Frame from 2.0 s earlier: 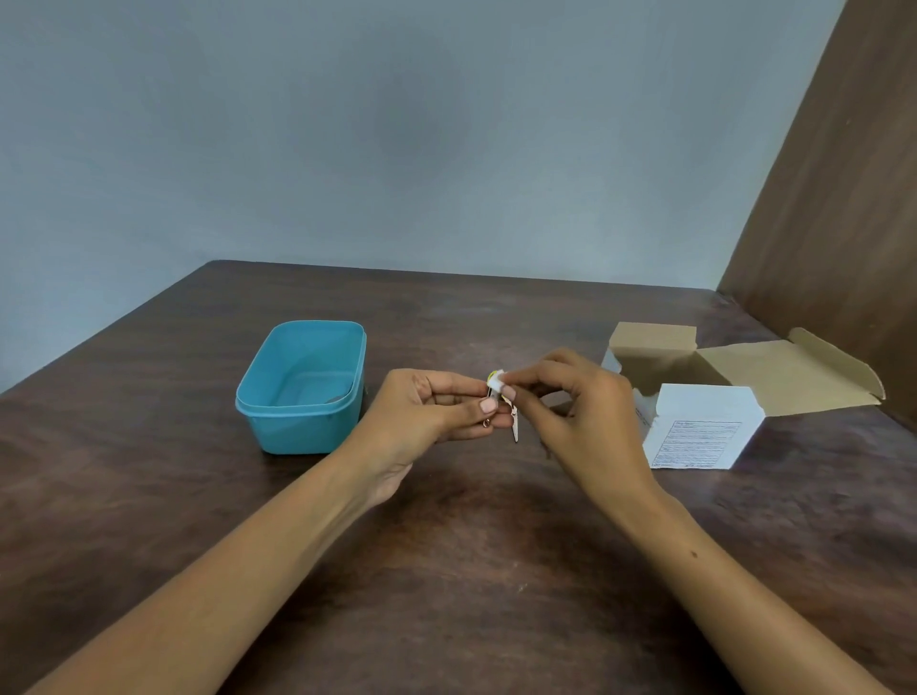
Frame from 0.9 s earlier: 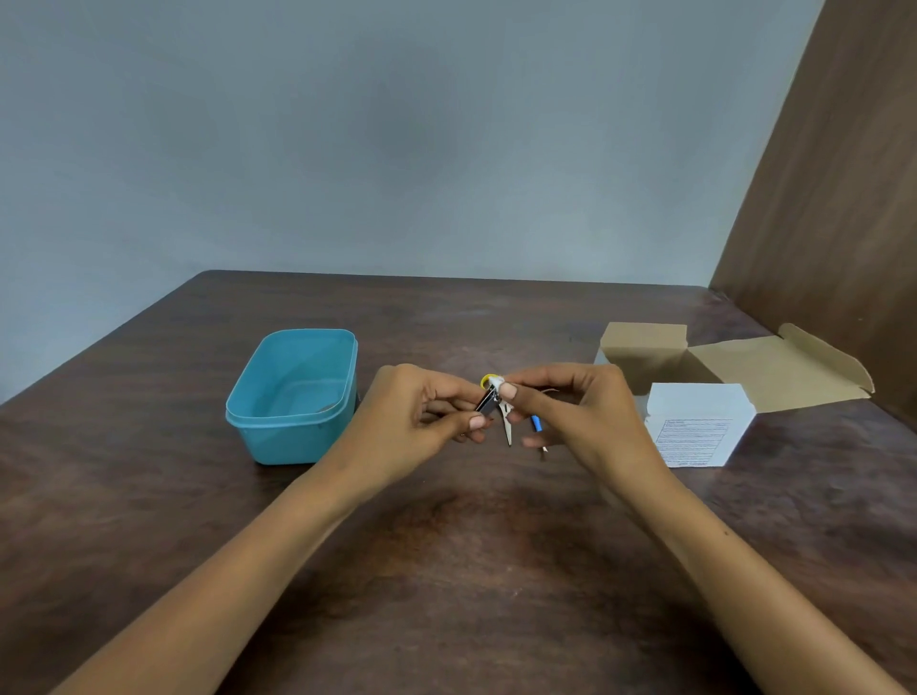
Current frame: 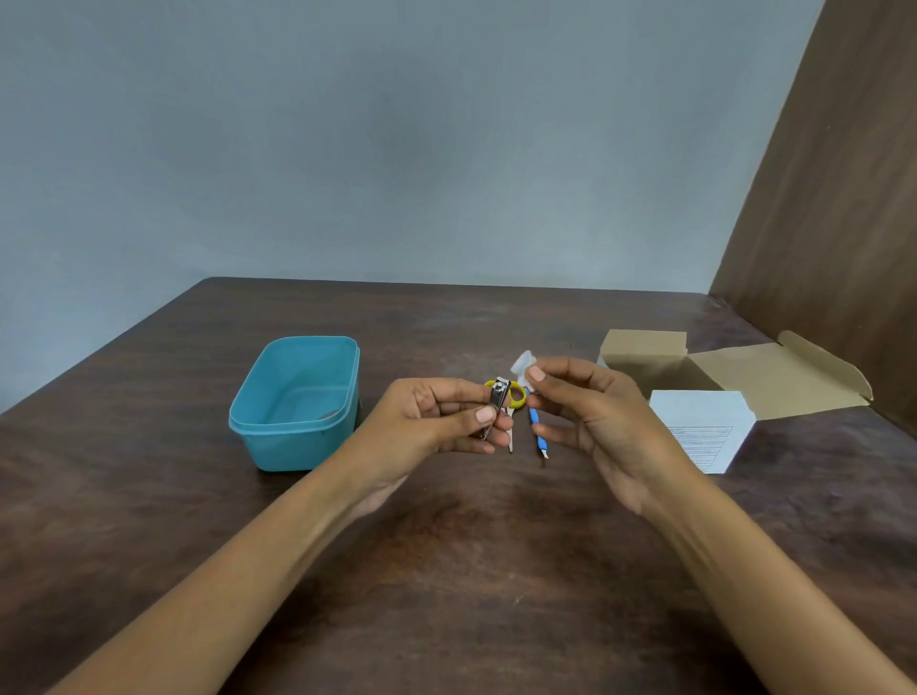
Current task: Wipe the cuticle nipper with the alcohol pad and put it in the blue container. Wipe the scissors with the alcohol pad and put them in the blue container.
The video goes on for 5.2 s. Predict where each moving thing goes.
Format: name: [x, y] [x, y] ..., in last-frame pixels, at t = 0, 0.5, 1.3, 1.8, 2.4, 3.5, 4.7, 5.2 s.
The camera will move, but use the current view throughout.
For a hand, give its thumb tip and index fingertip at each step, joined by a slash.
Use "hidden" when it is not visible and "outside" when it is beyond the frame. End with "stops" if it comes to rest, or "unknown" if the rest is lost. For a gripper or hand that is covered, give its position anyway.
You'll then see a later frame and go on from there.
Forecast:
small silver nail clipper (cuticle nipper): [496, 400] [494, 396] [488, 386] [485, 377] [453, 350] hidden [329, 413] [329, 413]
white alcohol pad: [524, 367] [510, 383] [506, 385] [499, 390] [500, 391] [506, 396] [522, 395] [515, 401]
yellow-handled scissors: [512, 406] [512, 406] [512, 406] [512, 406] [512, 406] [512, 406] [465, 456] [473, 454]
left hand: [490, 415]/[508, 402] [490, 406]/[475, 377] [487, 397]/[493, 385] [485, 390]/[495, 377] [451, 352]/[453, 340] [402, 327]/[403, 329] [476, 438]/[481, 408] [483, 463]/[474, 439]
right hand: [526, 373]/[523, 370] [508, 392]/[501, 389] [512, 389]/[507, 382] [503, 394]/[494, 390] [504, 393]/[505, 400] [511, 395]/[512, 403] stops

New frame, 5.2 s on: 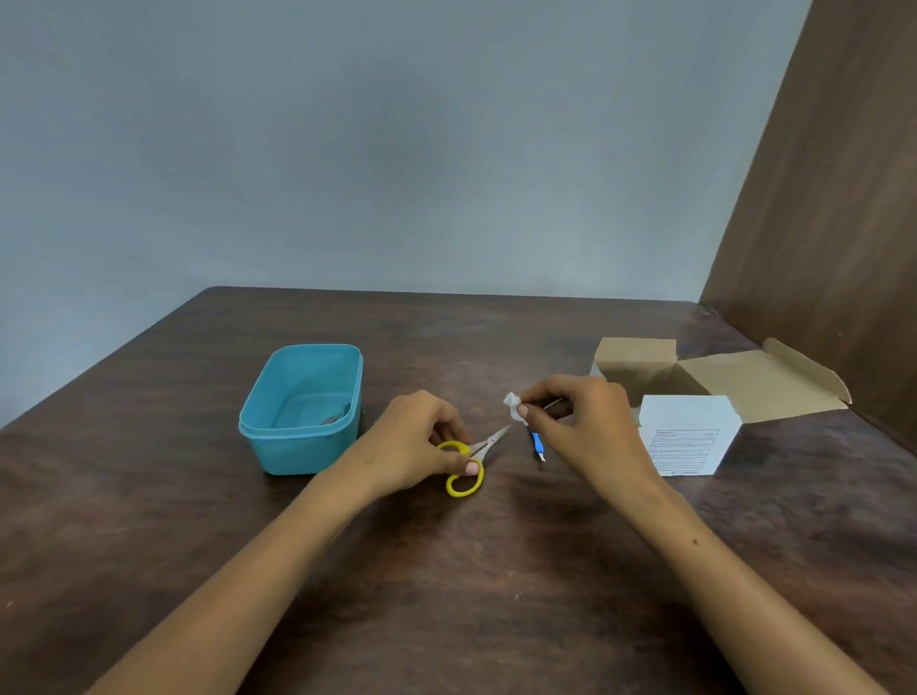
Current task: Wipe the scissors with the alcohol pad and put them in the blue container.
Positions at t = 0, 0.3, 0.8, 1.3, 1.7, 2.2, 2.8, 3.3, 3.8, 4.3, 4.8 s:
white alcohol pad: [513, 406] [507, 405] [510, 398] [502, 388] [512, 381] [532, 376] [501, 386] [495, 395] [508, 386] [495, 393] [498, 391]
yellow-handled scissors: [474, 456] [483, 430] [497, 419] [488, 404] [496, 394] [493, 402] [495, 402] [487, 407] [495, 411] stops
left hand: [482, 466]/[474, 443] [489, 444]/[475, 426] [494, 439]/[491, 405] [484, 410]/[473, 393] [494, 412]/[489, 407] [498, 422]/[480, 409] [494, 413]/[483, 407] [486, 413]/[473, 405] [492, 420]/[479, 411] [495, 420]/[485, 410] [489, 408]/[484, 403]
right hand: [514, 401]/[516, 408] [513, 405]/[511, 411] [513, 399]/[513, 401] [495, 408]/[499, 396] [502, 401]/[513, 380] [525, 383]/[532, 371] [516, 389]/[505, 384] [517, 406]/[492, 405] [526, 397]/[506, 396] [508, 405]/[499, 397] [513, 403]/[512, 400]

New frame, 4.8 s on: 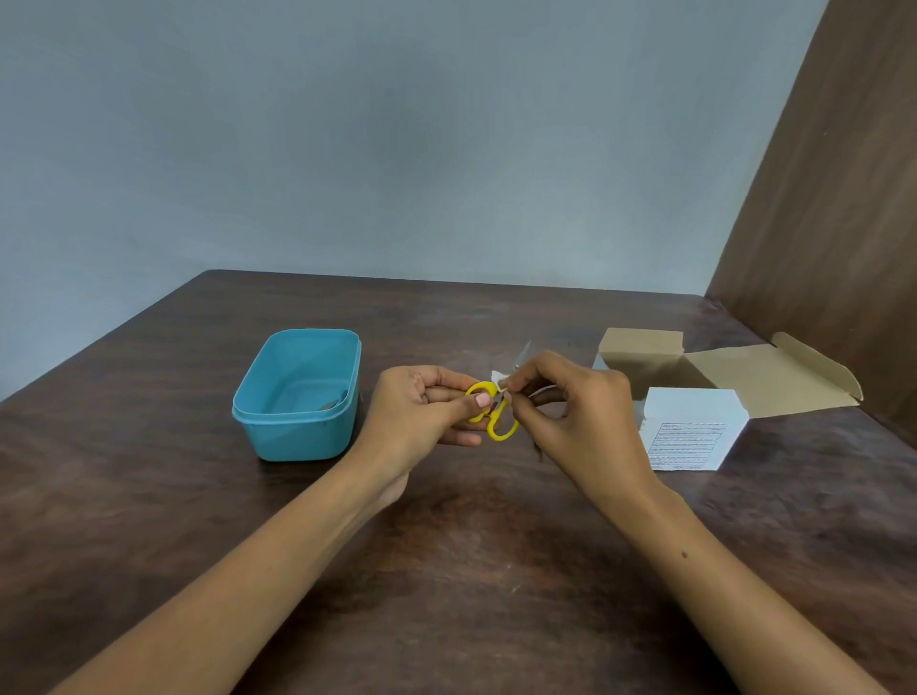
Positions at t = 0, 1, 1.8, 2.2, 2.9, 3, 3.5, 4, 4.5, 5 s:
white alcohol pad: [500, 380] [491, 387] [512, 378] [494, 385] [483, 400] [479, 401] [522, 366] [510, 388] [501, 385] [504, 382]
yellow-handled scissors: [499, 394] [490, 379] [483, 372] [478, 368] [480, 373] [479, 369] [497, 378] [493, 378] [477, 368] [477, 368]
left hand: [490, 397]/[485, 392] [474, 381]/[473, 380] [480, 382]/[468, 362] [477, 383]/[474, 371] [478, 384]/[477, 375] [477, 382]/[476, 373] [490, 391]/[488, 383] [485, 391]/[485, 383] [476, 381]/[475, 375] [479, 381]/[474, 377]
right hand: [514, 393]/[514, 389] [509, 386]/[513, 386] [518, 384]/[517, 374] [511, 389]/[496, 380] [505, 399]/[483, 390] [500, 403]/[481, 393] [536, 372]/[521, 355] [521, 385]/[505, 372] stops

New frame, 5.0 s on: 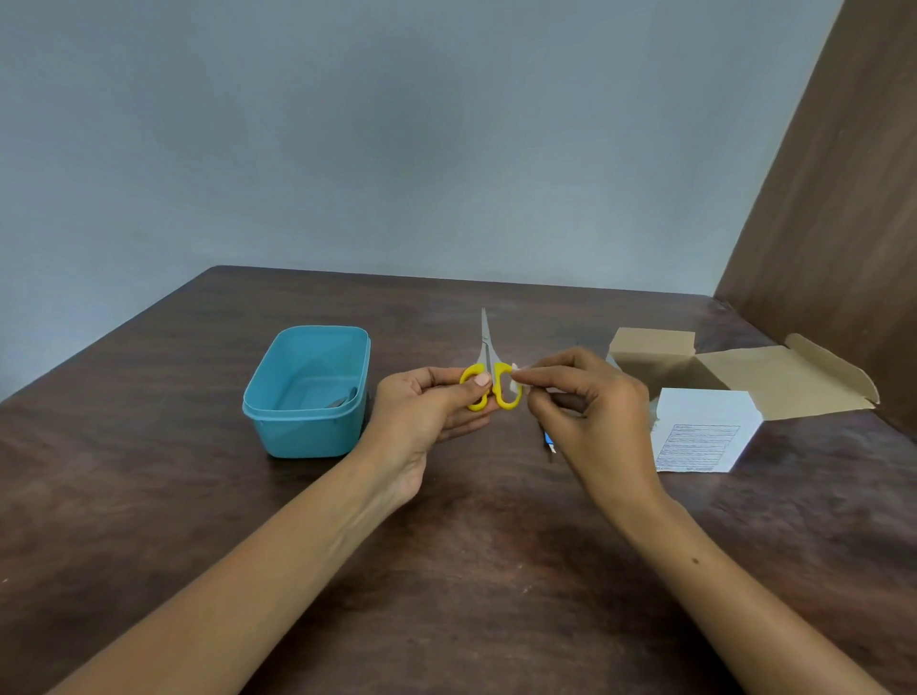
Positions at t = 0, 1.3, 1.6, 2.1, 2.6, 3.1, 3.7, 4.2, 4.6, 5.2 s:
white alcohol pad: [516, 381] [487, 406] [526, 373] [520, 387] [526, 385] [522, 377] [527, 376] [556, 360] [522, 377] [492, 395]
yellow-handled scissors: [489, 367] [481, 372] [485, 364] [500, 371] [496, 369] [493, 371] [524, 387] [528, 388] [519, 383] [508, 366]
left hand: [490, 380]/[485, 376] [484, 379]/[479, 380] [485, 374]/[476, 373] [495, 384]/[485, 377] [489, 377]/[489, 377] [493, 357]/[518, 379] [505, 375]/[536, 397] [510, 377]/[540, 400] [508, 380]/[538, 389] [496, 364]/[520, 374]
right hand: [531, 380]/[514, 369] [506, 419]/[491, 420] [551, 378]/[536, 374] [520, 391]/[518, 376] [517, 394]/[519, 380] [531, 374]/[530, 360] [541, 377]/[529, 371] [572, 359]/[563, 351] [535, 380]/[525, 371] [502, 396]/[493, 386]

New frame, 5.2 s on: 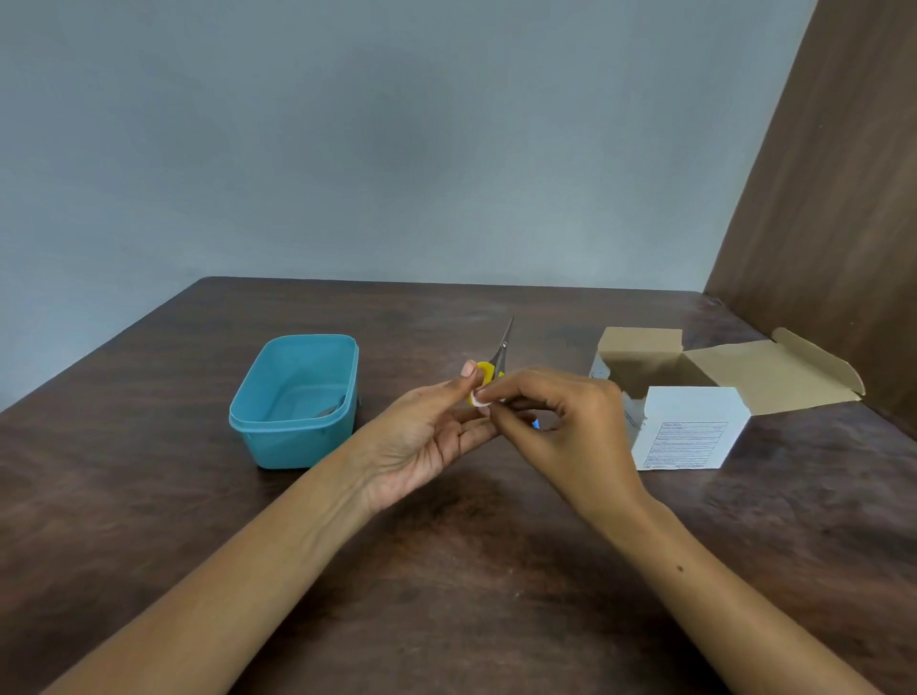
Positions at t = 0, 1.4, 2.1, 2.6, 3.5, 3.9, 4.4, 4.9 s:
white alcohol pad: [479, 400] [514, 399] [534, 372] [502, 388] [523, 378] [519, 382] [530, 386] [539, 359]
yellow-handled scissors: [494, 370] [496, 385] [481, 408] [483, 407] [487, 407] [484, 407] [483, 389] [481, 380]
left hand: [481, 369]/[507, 377] [478, 388]/[508, 395] [480, 403]/[490, 400] [484, 398]/[490, 397] [484, 395]/[493, 396] [481, 393]/[494, 399] [463, 353]/[479, 381] [468, 370]/[479, 375]
right hand: [489, 400]/[480, 391] [517, 398]/[526, 393] [536, 369]/[544, 365] [516, 394]/[504, 388] [544, 383]/[530, 374] [538, 388]/[524, 380] [543, 387]/[536, 388] [554, 365]/[546, 358]

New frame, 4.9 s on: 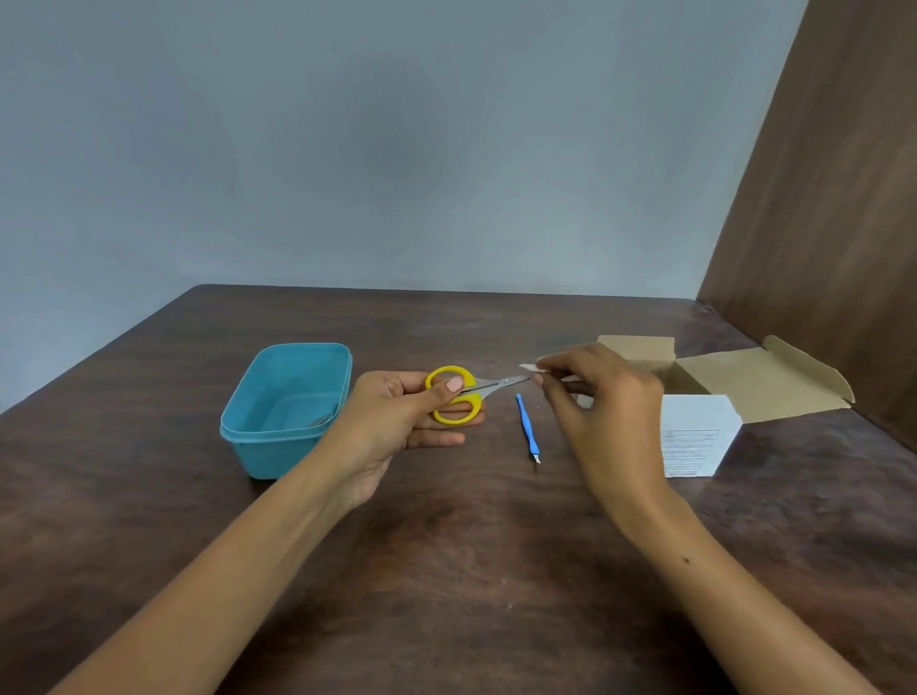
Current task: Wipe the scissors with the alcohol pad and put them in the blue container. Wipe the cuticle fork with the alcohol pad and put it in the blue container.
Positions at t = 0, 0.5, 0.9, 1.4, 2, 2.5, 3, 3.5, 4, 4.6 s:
white alcohol pad: [532, 368] [500, 383] [497, 389] [529, 373] [523, 375] [477, 402] [489, 405] [487, 412] [533, 382] [525, 390]
yellow-handled scissors: [474, 390] [480, 398] [476, 399] [475, 391] [439, 371] [298, 360] [308, 357] [326, 413] stops
blue cuticle fork: [527, 427] [527, 427] [527, 427] [527, 427] [527, 427] [527, 427] [527, 427] [527, 427] [527, 427] [506, 465]
left hand: [461, 380]/[473, 384] [472, 385]/[482, 388] [469, 385]/[481, 389] [461, 377]/[474, 380] [427, 356]/[433, 361] [293, 345]/[296, 345] [304, 345]/[285, 378] [346, 366]/[327, 363] [478, 397]/[498, 386] [499, 446]/[528, 436]
right hand: [547, 374]/[539, 367] [515, 394]/[501, 386] [514, 397]/[505, 387] [546, 381]/[535, 365] [520, 369]/[529, 372] [483, 410]/[478, 405] [499, 411]/[490, 403] [496, 418]/[488, 410] [542, 389]/[534, 387] [531, 393]/[528, 390]

